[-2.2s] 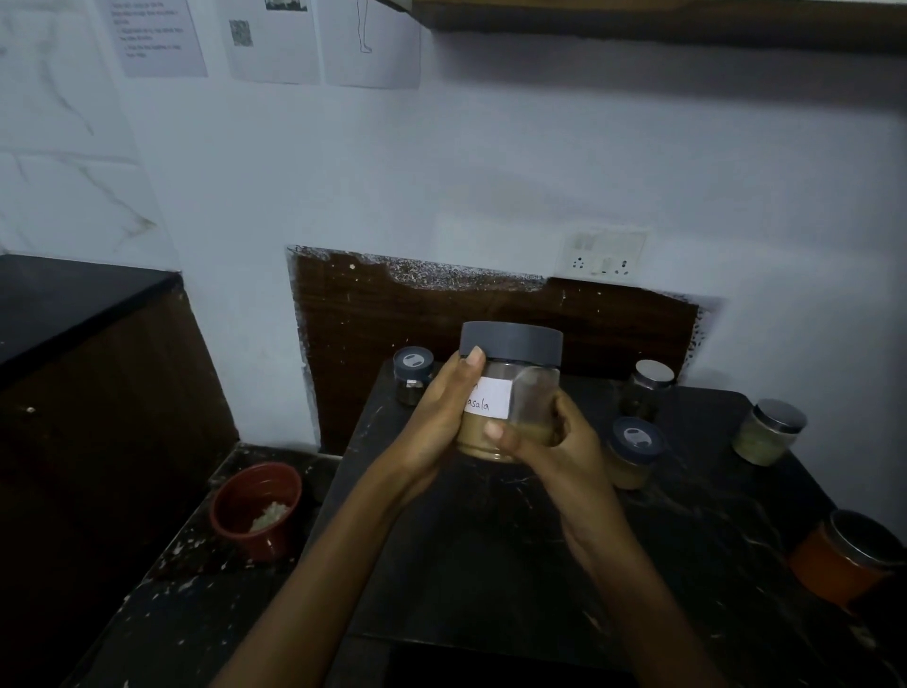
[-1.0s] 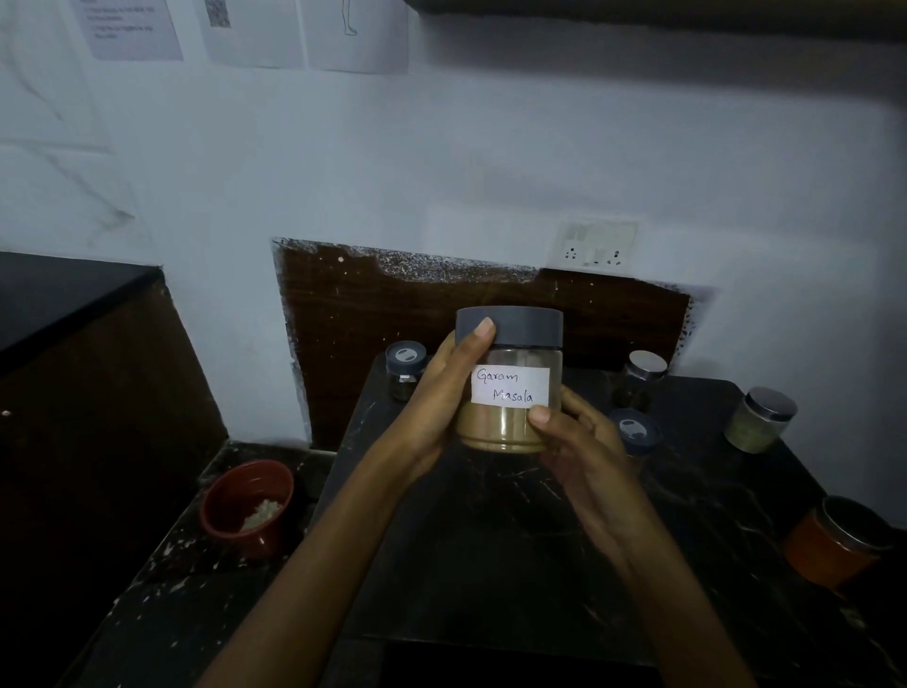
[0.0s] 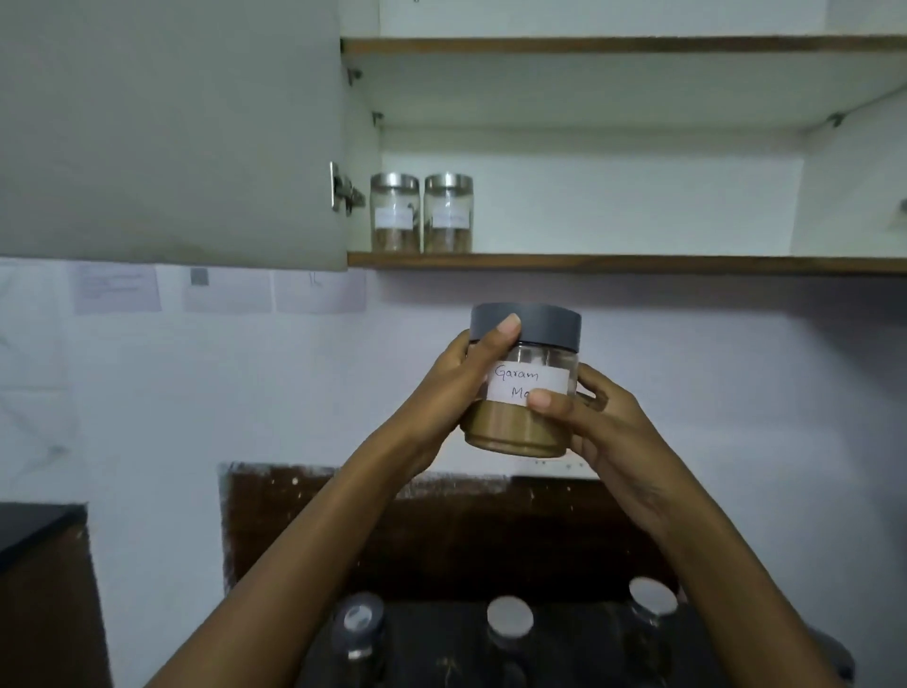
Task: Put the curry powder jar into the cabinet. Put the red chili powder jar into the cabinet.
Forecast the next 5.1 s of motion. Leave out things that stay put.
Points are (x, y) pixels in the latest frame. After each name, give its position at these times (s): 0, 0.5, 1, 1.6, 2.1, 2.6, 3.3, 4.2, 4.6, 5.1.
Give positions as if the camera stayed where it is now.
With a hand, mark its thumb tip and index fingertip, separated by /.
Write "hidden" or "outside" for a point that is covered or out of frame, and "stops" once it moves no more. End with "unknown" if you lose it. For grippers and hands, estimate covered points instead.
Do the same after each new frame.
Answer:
garam masala jar with grey lid: (522, 379) (519, 190) (510, 208) (505, 211) (506, 221) stops
left hand: (520, 320)/(524, 335) (505, 174)/(492, 180) (505, 204)/(492, 205) (501, 224)/(485, 204) (511, 233)/(510, 207) (584, 336)/(589, 330) outside outside outside outside/(845, 682)
right hand: (522, 395)/(530, 353) (519, 203)/(518, 189) (513, 219)/(511, 206) (503, 218)/(505, 212) (525, 217)/(553, 192) (595, 348)/(595, 327) outside outside outside outside/(894, 665)

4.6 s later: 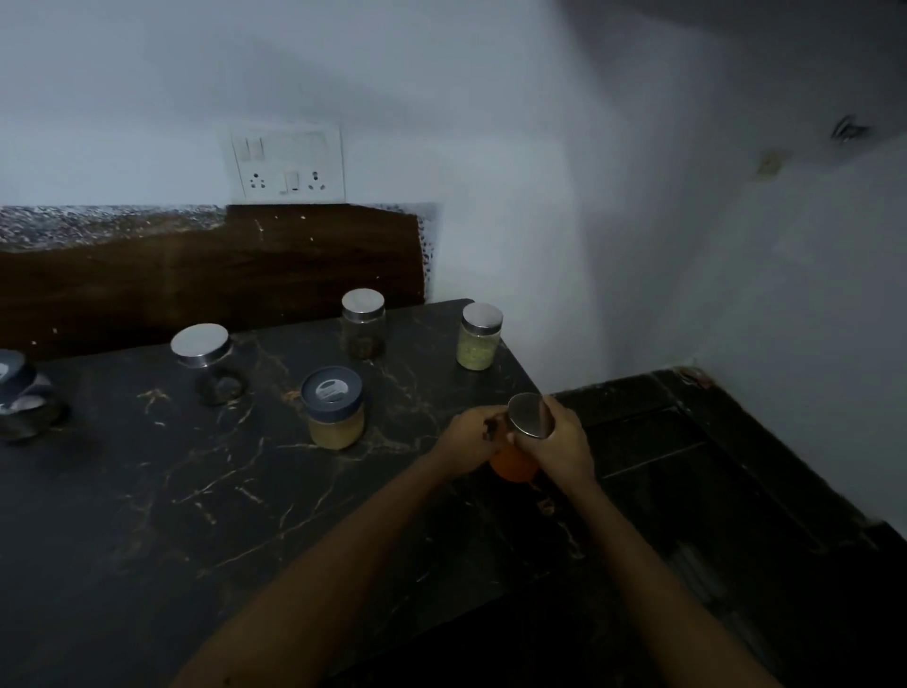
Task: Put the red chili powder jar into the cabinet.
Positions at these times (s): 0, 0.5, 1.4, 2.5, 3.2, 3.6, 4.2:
red chili powder jar with steel lid: (522, 438) (420, 381) outside outside outside outside hidden
left hand: (504, 437)/(515, 415) (414, 357)/(420, 328) (66, 280)/(141, 275) outside/(122, 260) outside/(79, 222) outside outside
right hand: (505, 436)/(543, 395) (415, 353)/(450, 304) (27, 383)/(198, 245) (29, 338)/(164, 247) outside/(122, 247) outside outside

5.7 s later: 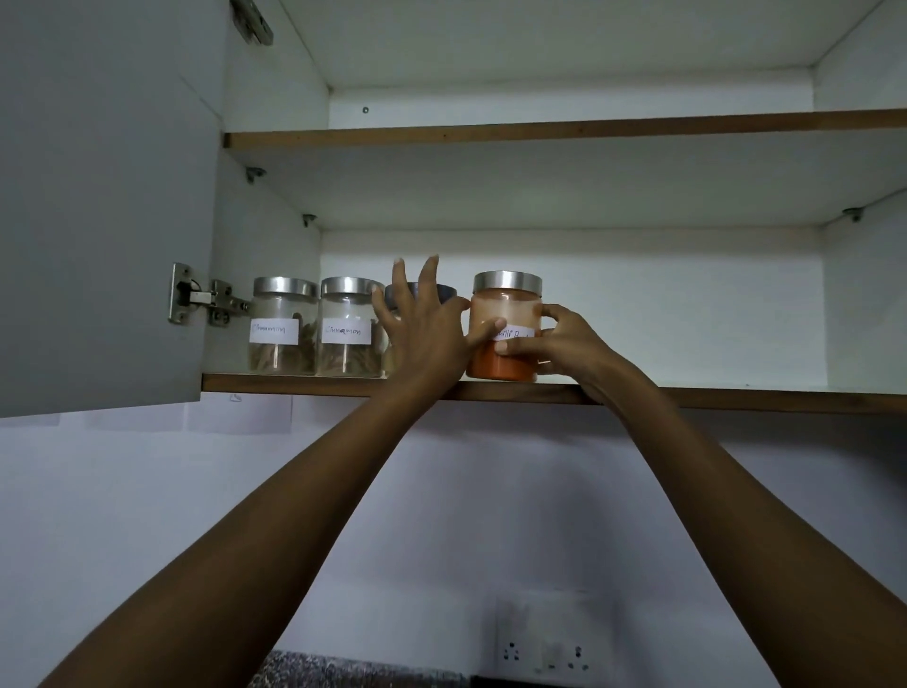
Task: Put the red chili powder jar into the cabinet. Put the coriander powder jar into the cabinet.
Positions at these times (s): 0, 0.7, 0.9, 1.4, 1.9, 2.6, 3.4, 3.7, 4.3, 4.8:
left hand: (501, 318)/(467, 300) (464, 353)/(459, 344) (478, 408)/(479, 395) outside outside outside outside outside outside outside
right hand: (494, 349)/(520, 311) (507, 343)/(561, 297) (526, 402)/(543, 378) outside outside outside outside outside outside unknown

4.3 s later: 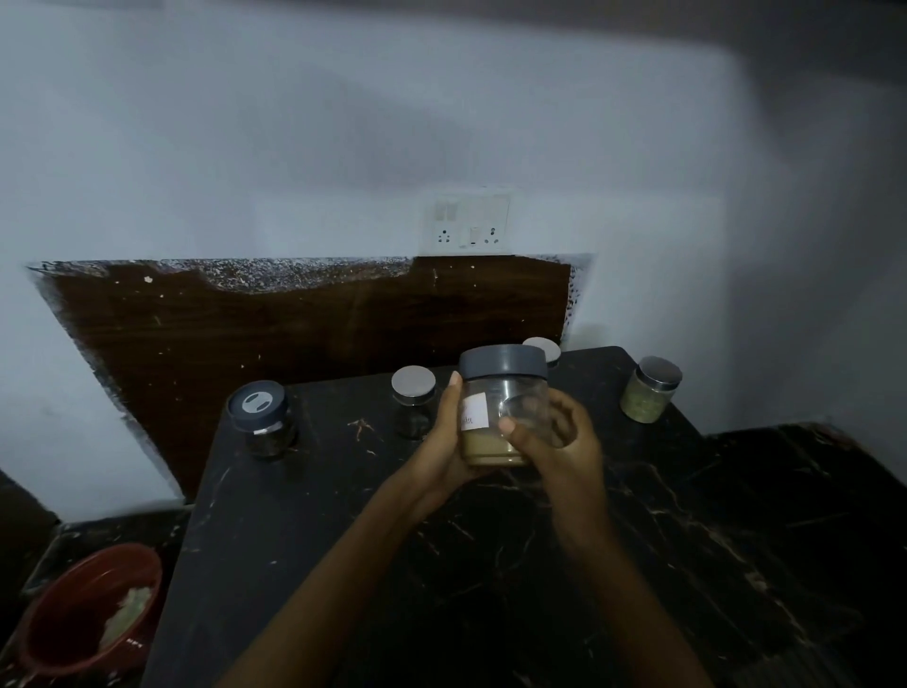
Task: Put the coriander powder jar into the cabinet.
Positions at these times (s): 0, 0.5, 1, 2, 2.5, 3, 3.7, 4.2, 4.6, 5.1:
coriander powder jar with grey lid: (505, 406) (505, 407) (511, 407) (593, 70) outside outside outside outside stops
left hand: (459, 376)/(505, 393) (487, 375)/(509, 376) (485, 367)/(504, 373) outside/(583, 64) outside outside outside outside (582, 55)/(590, 30) (592, 364)/(604, 349)
right hand: (496, 424)/(538, 386) (513, 434)/(518, 388) (502, 442)/(516, 403) (604, 119)/(585, 91) outside outside outside outside (604, 60)/(622, 16) (596, 388)/(603, 356)

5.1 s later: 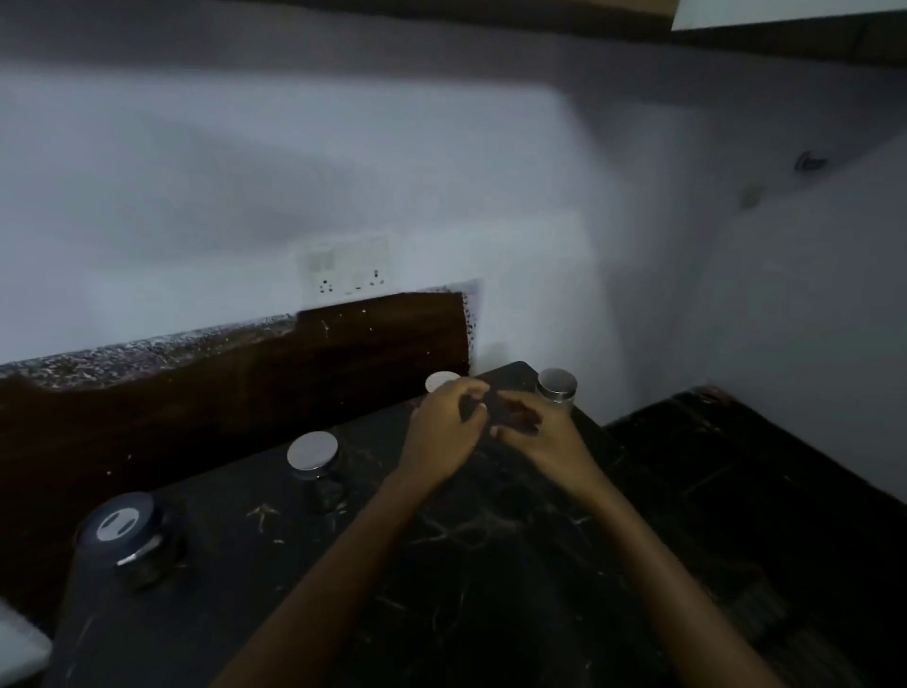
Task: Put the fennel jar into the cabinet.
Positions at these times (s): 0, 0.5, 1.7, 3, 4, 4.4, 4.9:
fennel jar with steel lid: (556, 393) (555, 387) (527, 367) (430, 392) (408, 381) (401, 396) (406, 340)
left hand: (480, 404)/(489, 386) (526, 389)/(523, 370) (495, 335)/(518, 348) (370, 357)/(428, 340) (375, 339)/(431, 331) (375, 352)/(422, 341) (382, 294)/(429, 293)
right hand: (487, 430)/(489, 394) (551, 396)/(565, 374) (525, 341)/(527, 318) (381, 444)/(471, 328) (435, 488)/(456, 350) (431, 499)/(447, 382) (419, 427)/(445, 316)

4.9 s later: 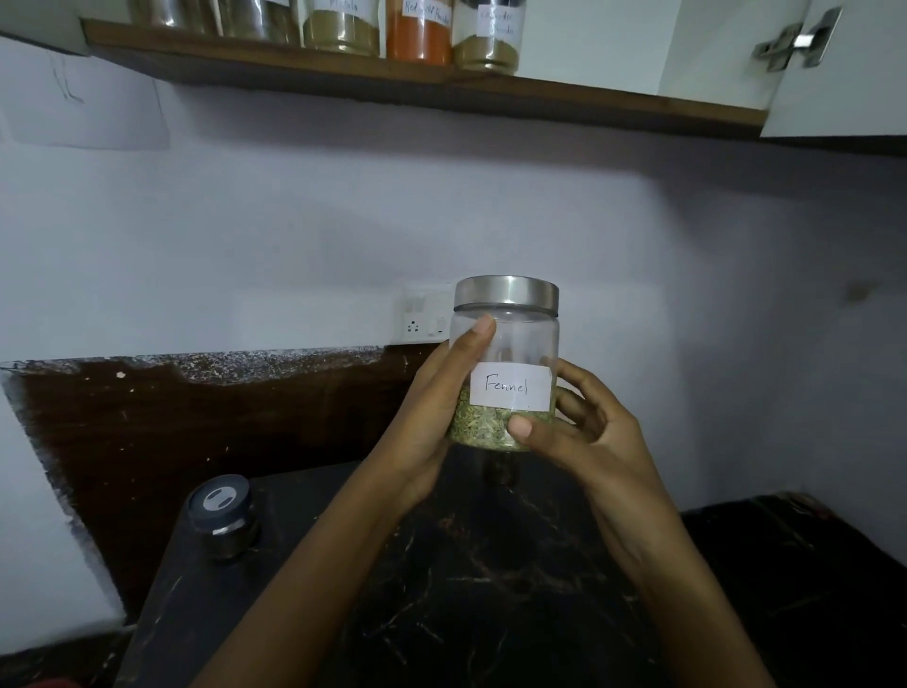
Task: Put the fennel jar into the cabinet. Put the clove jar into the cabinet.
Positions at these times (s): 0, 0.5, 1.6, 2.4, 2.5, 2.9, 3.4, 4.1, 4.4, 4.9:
fennel jar with steel lid: (503, 363) (578, 185) (573, 16) (557, 26) (558, 22) (558, 22) hidden hidden hidden hidden
left hand: (493, 326)/(522, 333) (583, 135)/(562, 143) (569, 8)/outside (556, 35)/outside (561, 35)/outside (504, 134)/(507, 143) (346, 362)/(358, 359) (349, 465)/(359, 463) (441, 445)/(447, 440) (505, 440)/(494, 423)
right hand: (508, 426)/(533, 352) (582, 214)/(607, 160) (574, 46)/(587, 10) (552, 54)/(577, 17) (560, 47)/(601, 5) (537, 156)/(540, 138) (374, 376)/(370, 361) (365, 477)/(370, 462) (472, 452)/(483, 436) (487, 435)/(512, 412)

